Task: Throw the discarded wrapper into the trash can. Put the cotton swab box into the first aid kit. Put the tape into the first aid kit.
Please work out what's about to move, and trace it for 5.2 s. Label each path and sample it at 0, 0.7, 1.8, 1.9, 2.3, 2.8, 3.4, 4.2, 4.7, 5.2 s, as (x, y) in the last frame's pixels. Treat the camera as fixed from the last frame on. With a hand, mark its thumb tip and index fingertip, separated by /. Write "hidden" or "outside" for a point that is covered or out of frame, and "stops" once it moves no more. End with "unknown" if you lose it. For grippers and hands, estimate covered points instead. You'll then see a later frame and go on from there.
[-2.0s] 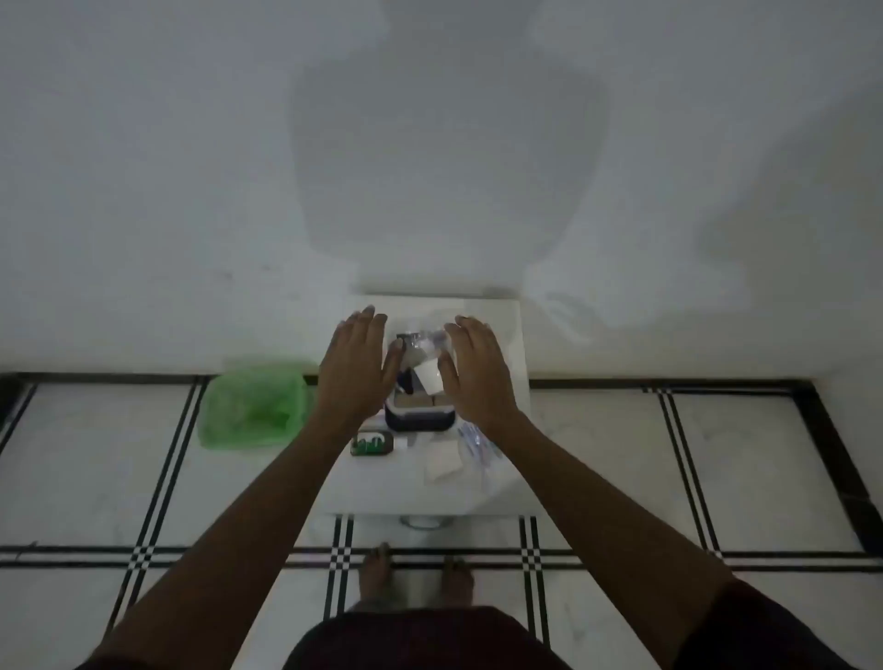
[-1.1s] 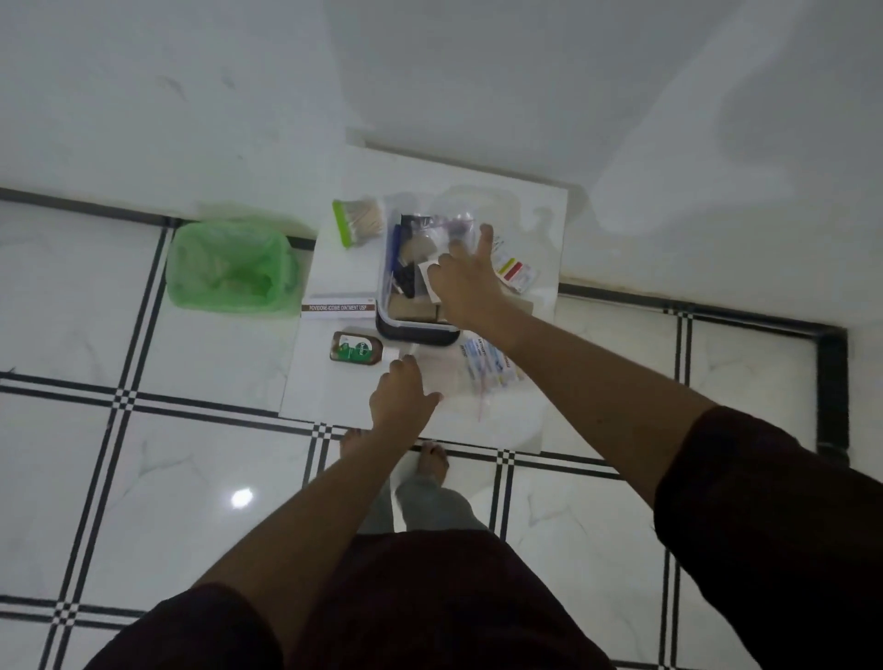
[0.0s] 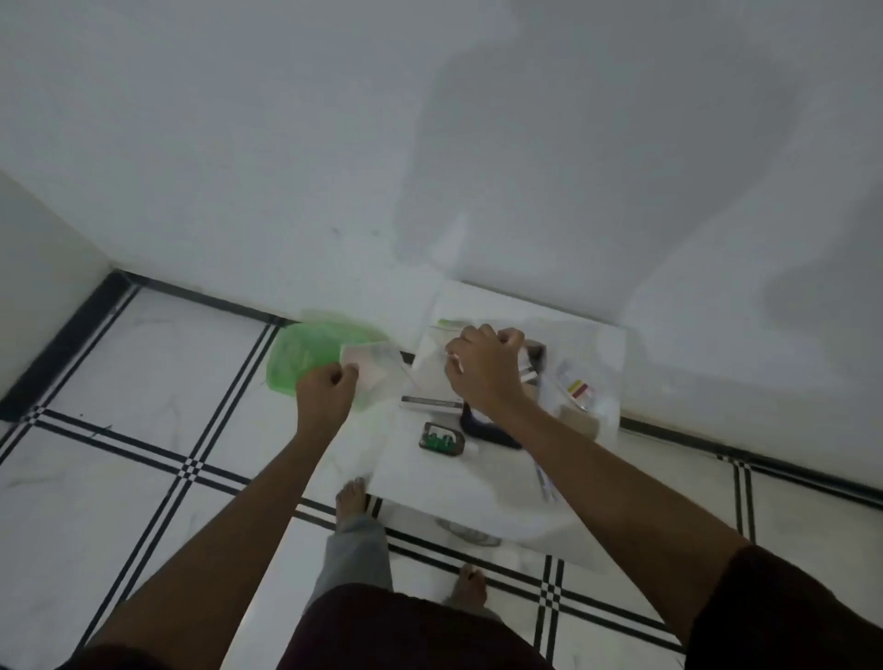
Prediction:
clear plastic wrapper: (374, 370) (283, 327) hidden hidden hidden hidden hidden hidden hidden hidden
white paper wrapper: (436, 356) (328, 348) (326, 368) stops
cotton swab box with green cap: (453, 327) (453, 327) (453, 327) (453, 327) (454, 333) (451, 339) (521, 338) (517, 352) stops
tan gauze roll: (579, 423) (579, 423) (579, 423) (579, 423) (570, 417) (560, 410) (543, 396) (520, 376) stops
small brown bottle with green label: (443, 439) (443, 439) (443, 439) (443, 439) (443, 439) (443, 439) (443, 439) (443, 436) (434, 449) (424, 427)
bunch of blue and white band-aids: (546, 481) (546, 481) (546, 481) (546, 481) (546, 481) (546, 481) (546, 481) (554, 460) (544, 464) (569, 440)
left hand: (352, 367)/(342, 398) (281, 336)/(278, 346) (449, 350)/(450, 340) (458, 358)/(460, 346) (451, 335)/(459, 311) (451, 354)/(453, 321) (518, 351)/(528, 316) (458, 448)/(456, 424) (416, 468)/(432, 438) (424, 438)/(423, 406)
right hand: (458, 360)/(458, 364) (325, 358)/(320, 355) (492, 353)/(495, 346) (506, 365)/(509, 359) (575, 385)/(573, 365) (574, 426)/(567, 414) (523, 386)/(518, 374) (566, 429)/(583, 418) (555, 461)/(567, 452) (575, 440)/(575, 438)

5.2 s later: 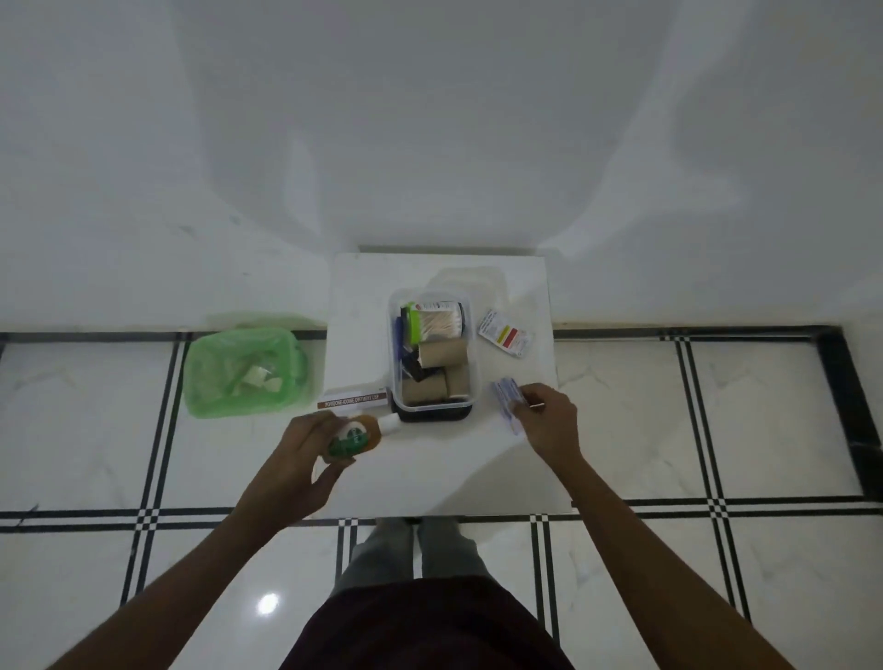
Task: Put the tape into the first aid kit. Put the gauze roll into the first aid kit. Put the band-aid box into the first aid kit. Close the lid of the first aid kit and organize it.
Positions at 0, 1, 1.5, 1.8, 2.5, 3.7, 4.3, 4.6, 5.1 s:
bunch of blue and white band-aids: (510, 402) (430, 379) (440, 383) (440, 383) (440, 383) hidden hidden hidden hidden
long white ointment box with red stripe: (353, 399) (362, 395) (350, 384) (372, 327) (417, 302) (359, 315) (359, 315) (359, 315) hidden
medicine packet with red and yellow stripe: (505, 334) (505, 334) (497, 328) (503, 333) (512, 317) (401, 368) (401, 368) (401, 368) hidden
clear plastic first aid box: (432, 351) (432, 351) (432, 351) (432, 351) (432, 351) (371, 349) (382, 365) (413, 358) (416, 359)
black lid with first aid label: (433, 413) (433, 413) (433, 413) (433, 413) (433, 413) (433, 413) (447, 354) (444, 320) (416, 350)
left hand: (350, 461)/(341, 423) (357, 404)/(362, 378) (352, 412)/(336, 411) (372, 349)/(352, 338) (401, 354)/(388, 334) (325, 380)/(328, 350) (341, 389)/(335, 364) (378, 379)/(379, 357) (386, 362)/(376, 341)
right hand: (516, 403)/(515, 401) (443, 373)/(427, 379) (503, 341)/(503, 331) (510, 349)/(523, 333) (516, 334)/(523, 346) (456, 391)/(486, 399) (461, 367)/(476, 367) (434, 343)/(440, 327) (445, 345)/(454, 336)

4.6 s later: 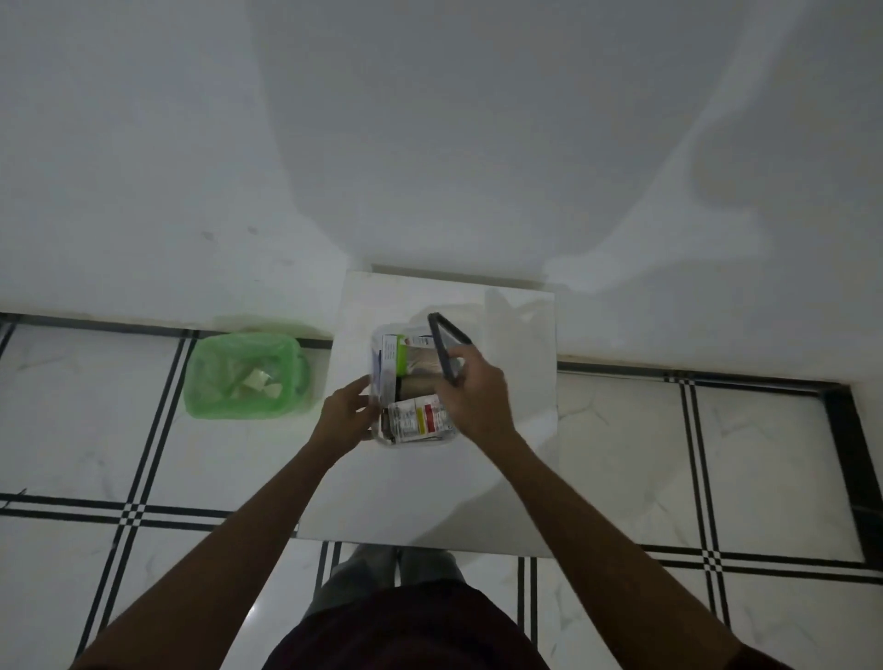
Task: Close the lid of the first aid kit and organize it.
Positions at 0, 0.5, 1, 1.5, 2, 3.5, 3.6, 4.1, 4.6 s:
black lid with first aid label: (448, 352) (404, 379) (401, 377) (397, 362) (398, 352) (391, 310) (391, 306) (399, 340) (396, 375)
left hand: (377, 403)/(381, 380) (387, 387)/(379, 366) (381, 388)/(374, 377) (382, 375)/(371, 364) (386, 378)/(379, 371) (406, 343)/(384, 322) (407, 343)/(384, 322) (401, 348)/(384, 317) (398, 385)/(383, 350)
right hand: (436, 374)/(444, 359) (447, 376)/(457, 367) (455, 385)/(466, 395) (458, 373)/(459, 376) (455, 371)/(460, 381) (413, 348)/(440, 314) (411, 348)/(439, 316) (417, 347)/(438, 314) (430, 384)/(448, 353)

